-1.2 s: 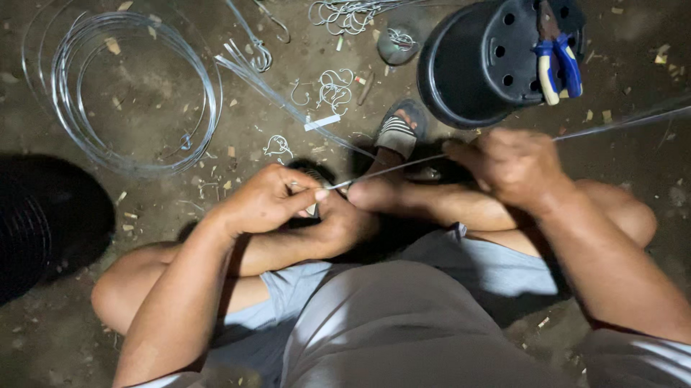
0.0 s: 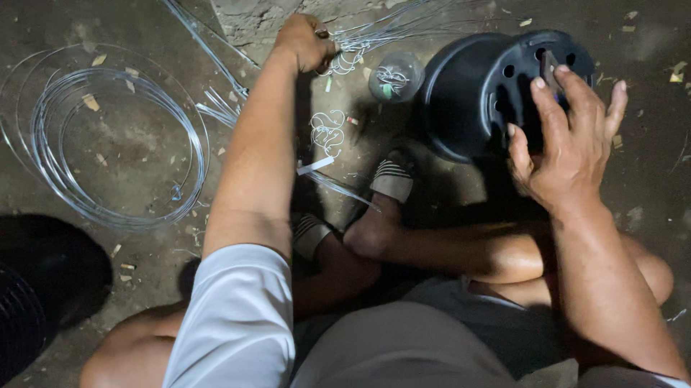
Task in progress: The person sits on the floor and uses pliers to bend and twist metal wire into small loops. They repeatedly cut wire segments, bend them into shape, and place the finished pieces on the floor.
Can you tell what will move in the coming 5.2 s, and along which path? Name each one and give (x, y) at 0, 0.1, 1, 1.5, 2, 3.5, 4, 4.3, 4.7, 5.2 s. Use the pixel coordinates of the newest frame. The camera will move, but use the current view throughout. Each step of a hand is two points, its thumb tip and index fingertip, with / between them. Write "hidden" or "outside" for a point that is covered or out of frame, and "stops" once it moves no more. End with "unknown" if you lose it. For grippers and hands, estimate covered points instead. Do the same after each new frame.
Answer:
tangled bunch of wire hooks: (327, 131) (327, 131) (327, 131) (327, 131) (327, 131) (318, 124) (314, 120) (313, 114) stops
left hand: (331, 48)/(319, 41) (315, 43)/(300, 33) (477, 382)/(500, 370) (465, 377)/(489, 357) (296, 191)/(299, 184) (288, 163)/(290, 156) (293, 161)/(287, 146) (286, 160)/(280, 147) stops
right hand: (515, 128)/(539, 90) (513, 131)/(535, 94) (394, 191)/(383, 177) (377, 171)/(372, 162) (371, 140)/(366, 135) (346, 114)/(345, 116) (343, 104)/(343, 107) (358, 107)/(360, 100) (341, 124)/(335, 115) (340, 127)/(333, 117)

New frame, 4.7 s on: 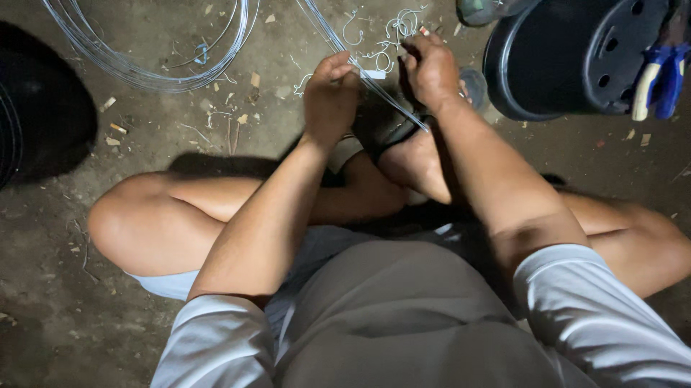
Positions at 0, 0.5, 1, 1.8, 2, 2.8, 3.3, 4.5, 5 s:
bundle of straight cut wires: (340, 47) (340, 47) (340, 47) (340, 47) (340, 47) (340, 47) (340, 47) (341, 64) (338, 66)
tangled bunch of wire hooks: (403, 26) (403, 26) (407, 26) (400, 32) (401, 31) (393, 37) stops
small wire hook: hidden hidden hidden (409, 46) (411, 44) (373, 77) (284, 22) (312, 29) hidden
left hand: (351, 72)/(345, 55) (346, 71)/(340, 57) (348, 70)/(342, 55) (369, 86)/(368, 73) (369, 85)/(367, 68) (367, 72)/(376, 69) (282, 25)/(283, 9) (308, 31)/(312, 19) (379, 93)/(382, 106)
right hand: (409, 56)/(408, 42) (405, 59)/(403, 45) (405, 56)/(397, 46) (435, 34)/(432, 31) (434, 39)/(430, 33) (381, 95)/(380, 87) (402, 90)/(405, 82) (395, 108)/(400, 100) (399, 108)/(404, 115)

